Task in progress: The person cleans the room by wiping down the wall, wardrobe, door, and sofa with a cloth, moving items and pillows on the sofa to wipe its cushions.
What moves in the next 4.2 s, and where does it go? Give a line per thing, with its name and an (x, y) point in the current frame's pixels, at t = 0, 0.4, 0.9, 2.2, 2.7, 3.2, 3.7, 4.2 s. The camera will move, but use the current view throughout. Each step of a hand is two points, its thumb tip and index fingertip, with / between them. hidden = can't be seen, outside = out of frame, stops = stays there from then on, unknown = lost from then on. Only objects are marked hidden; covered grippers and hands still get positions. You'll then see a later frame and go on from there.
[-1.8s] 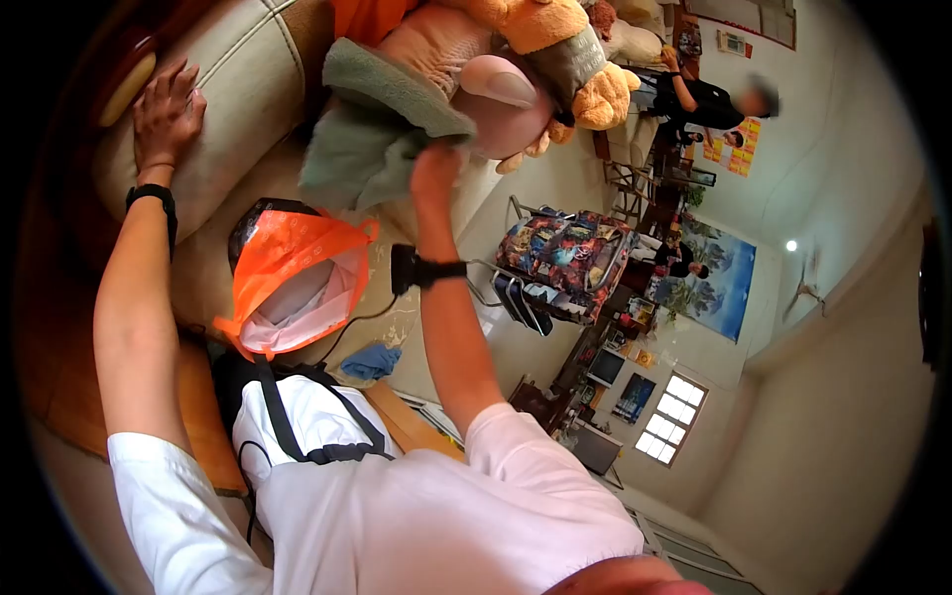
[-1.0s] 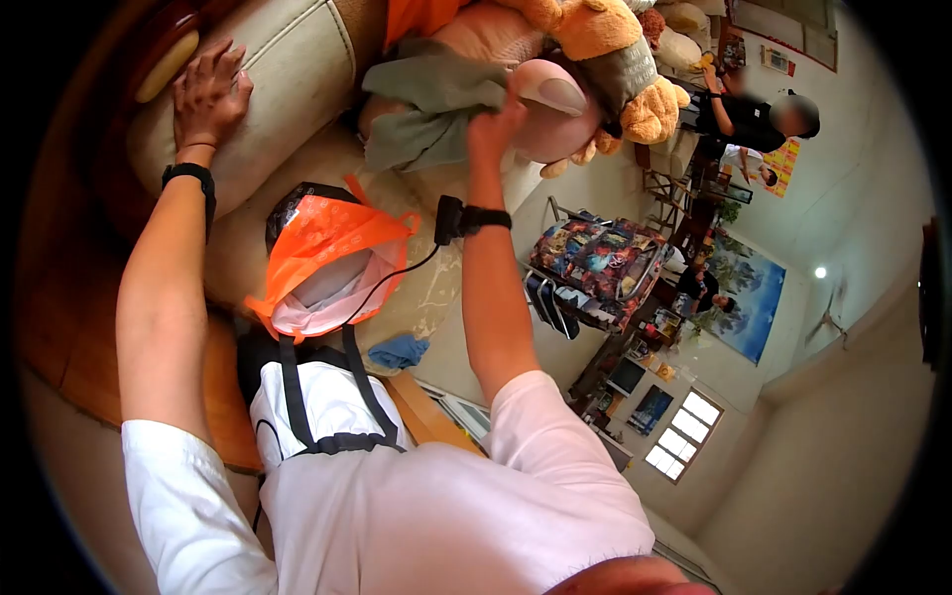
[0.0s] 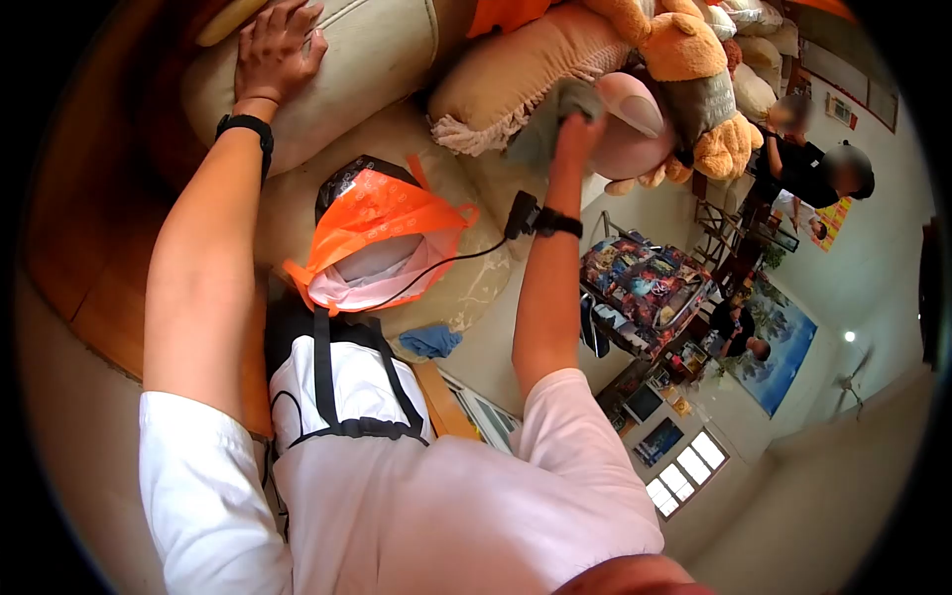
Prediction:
green cleaning cloth: (553, 119) (477, 158) (545, 85) (489, 163) (524, 150) (540, 125) (544, 107) (526, 129)
right hand: (571, 106)/(592, 86) (512, 135)/(537, 110) (534, 87)/(554, 61) (508, 145)/(540, 117) (544, 129)/(565, 107) (558, 101)/(572, 92) (557, 98)/(568, 75) (542, 137)/(545, 100)

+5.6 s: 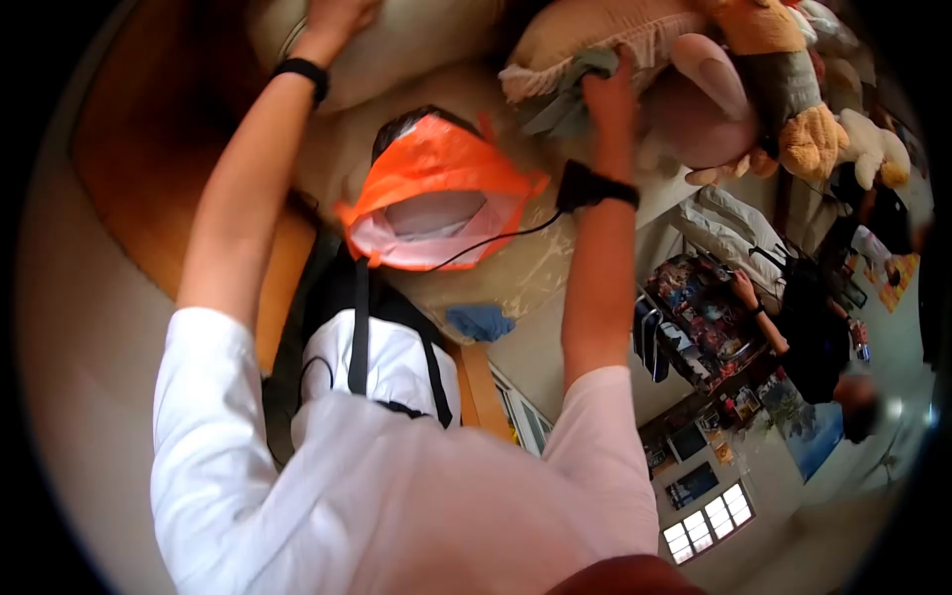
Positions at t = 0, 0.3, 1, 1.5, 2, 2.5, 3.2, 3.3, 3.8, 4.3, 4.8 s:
green cleaning cloth: (573, 92) (566, 110) (536, 148) (595, 100) (575, 154) (606, 90) (621, 78) (606, 73) (633, 78) (637, 89) (597, 131)
orange tote bag: (434, 193) (434, 193) (405, 178) (423, 170) stops
tan fringed pillow: (598, 42) (598, 42) (598, 42) (622, 32) (621, 36) (624, 26) (613, 39) stops
left hand: outside (478, 190)/(488, 142) (409, 136)/(421, 114) (572, 65)/(595, 42) (564, 67)/(609, 56) (566, 72)/(607, 48) outside outside outside outside outside
right hand: (593, 67)/(629, 40) (585, 83)/(620, 60) (571, 127)/(614, 102) (608, 90)/(621, 50) (583, 139)/(588, 101) (621, 87)/(640, 39) (636, 78)/(652, 27) (616, 74)/(633, 27) (644, 76)/(669, 34) (649, 77)/(671, 48) (605, 119)/(630, 89)

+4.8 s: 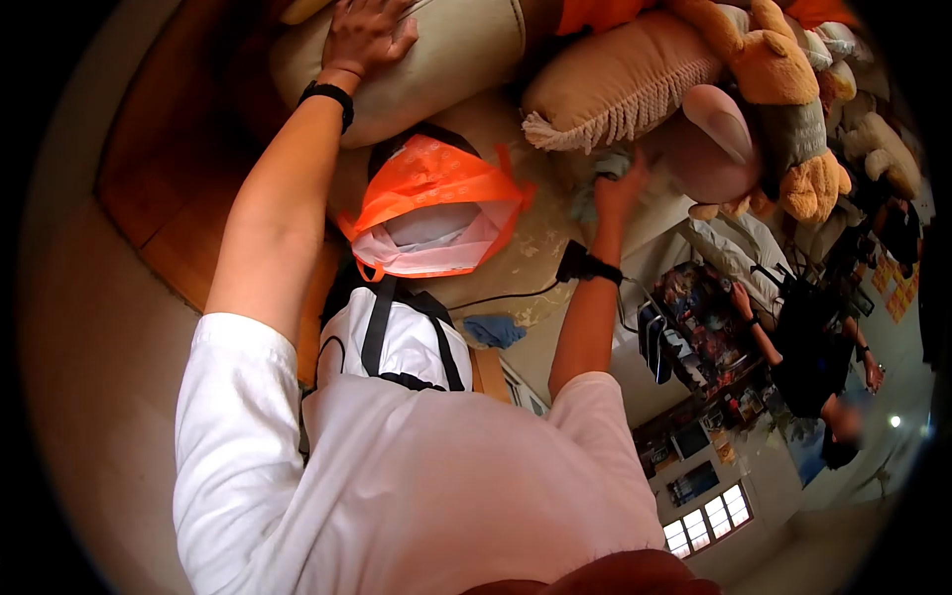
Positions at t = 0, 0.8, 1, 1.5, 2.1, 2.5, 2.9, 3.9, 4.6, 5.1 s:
green cleaning cloth: (598, 181) (562, 179) (581, 173) (538, 186) (565, 185) (564, 171) (540, 183) (595, 163) (585, 170) (605, 176)
left hand: (404, 23)/outside (409, 22)/outside (413, 20)/outside (410, 21)/outside (411, 22)/outside (409, 28)/outside (467, 65)/(474, 32) (576, 134)/(607, 122) (572, 138)/(606, 132) (564, 139)/(597, 137)
right hand: (606, 169)/(632, 140) (561, 172)/(593, 150) (574, 165)/(618, 161) (541, 187)/(565, 161) (573, 184)/(586, 151) (570, 176)/(591, 132) (562, 178)/(581, 137) (616, 167)/(628, 127) (596, 176)/(614, 136) (626, 175)/(655, 154)

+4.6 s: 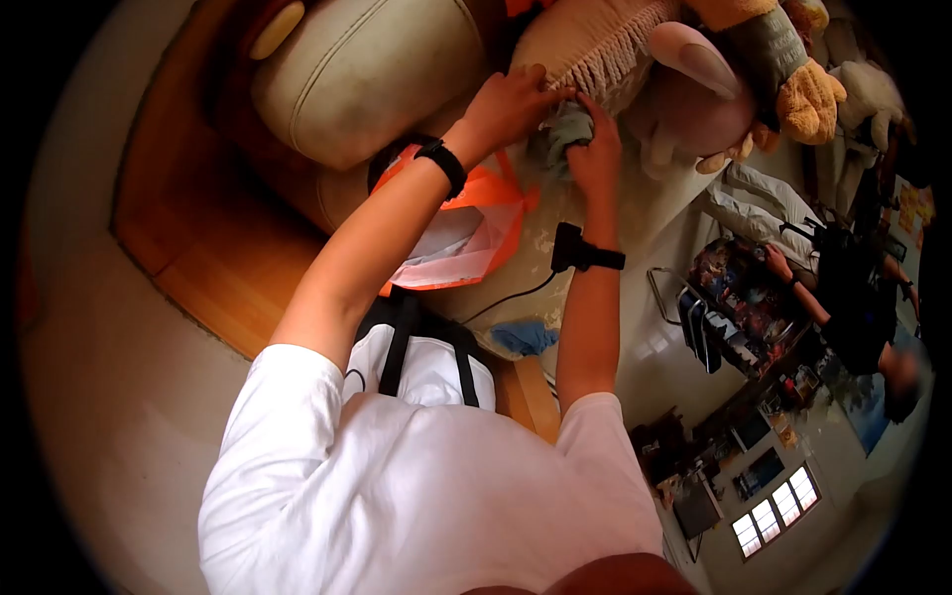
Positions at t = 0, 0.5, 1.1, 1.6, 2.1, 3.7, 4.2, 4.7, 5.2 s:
green cleaning cloth: (564, 134) (585, 133) (592, 111) (586, 123) (609, 86) (569, 242) (540, 231) (561, 287) (560, 288)
orange tote bag: (454, 220) (454, 220) (454, 220) (454, 220) (454, 220) (454, 220) (443, 210) (425, 213) (420, 217)
tan fringed pillow: (592, 51) (585, 56) (580, 57) (578, 62) (571, 67) (554, 138) (556, 155) stops
left hand: (542, 104)/(573, 89) (534, 107)/(564, 96) (537, 118)/(565, 100) (540, 115)/(568, 93) (562, 97)/(585, 71) (579, 99)/(596, 74) (452, 184)/(441, 130) (400, 217)/(403, 177) (400, 217)/(383, 169)
right hand: (577, 138)/(584, 92) (606, 128)/(628, 97) (607, 110)/(591, 75) (604, 126)/(585, 87) (616, 88)/(622, 47) (563, 254)/(579, 235) (520, 232)/(539, 217) (551, 287)/(568, 275) (550, 286)/(570, 275)

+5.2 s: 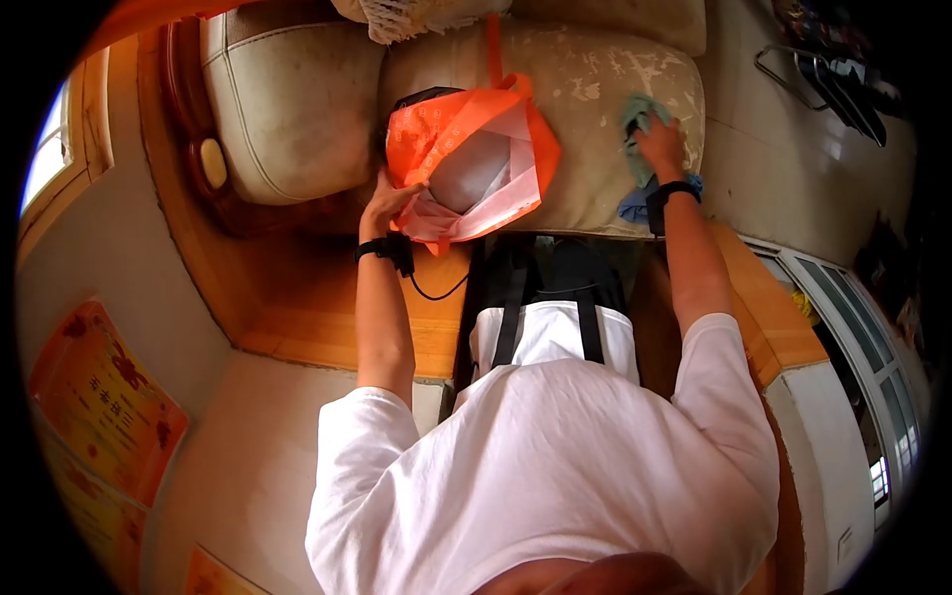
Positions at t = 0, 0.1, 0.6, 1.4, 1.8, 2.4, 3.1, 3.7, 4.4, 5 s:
green cleaning cloth: (643, 125) (647, 124) (607, 150) (575, 126) (593, 133) (604, 123) (480, 155) (597, 137) (495, 201) (479, 183)
orange tote bag: (470, 164) (469, 163) (453, 160) (199, 201) (223, 126) (285, 2) outside stops
blue cloth: (640, 204) (640, 204) (640, 204) (640, 204) (640, 204) (640, 204) (640, 204) (662, 201) (642, 208) (652, 208)
left hand: (424, 179)/(387, 158) (421, 178)/(395, 168) (400, 179)/(392, 166) (222, 267)/(227, 240) (248, 195)/(261, 165) (235, 38)/(279, 7) (498, 184)/(480, 149) (615, 174)/(617, 144) (517, 182)/(488, 191) (494, 194)/(477, 181)
right hand: (629, 129)/(642, 105) (639, 127)/(657, 112) (599, 137)/(618, 126) (574, 150)/(569, 114) (589, 149)/(582, 119) (594, 146)/(593, 108) (559, 170)/(546, 154) (649, 206)/(668, 176) (657, 199)/(664, 170) (515, 197)/(493, 163)

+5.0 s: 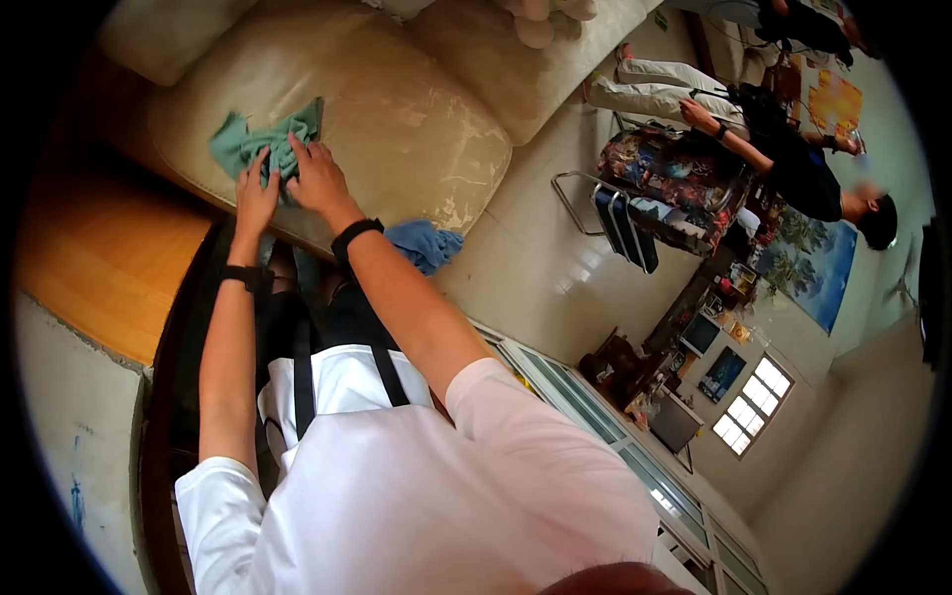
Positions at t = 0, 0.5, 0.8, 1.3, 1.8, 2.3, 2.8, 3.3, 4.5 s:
green cleaning cloth: (268, 144) (291, 162) (265, 117) (238, 104) (308, 38) (287, 70) (208, 87) (229, 92) (220, 87)
left hand: (274, 164)/(266, 143) (291, 191)/(284, 157) (257, 146)/(252, 108) (230, 123)/(217, 97) (310, 47)/(303, 21) (271, 101)/(266, 79) (206, 89)/(186, 98) (217, 103)/(185, 111) (210, 89)/(187, 96)
right hand: (292, 177)/(295, 130) (319, 227)/(327, 186) (322, 173)/(341, 128) (361, 83)/(386, 72) (364, 54)/(388, 44) (365, 52)/(386, 47) (365, 54)/(388, 45) (378, 9)/(391, 19) (356, 29)/(369, 11)

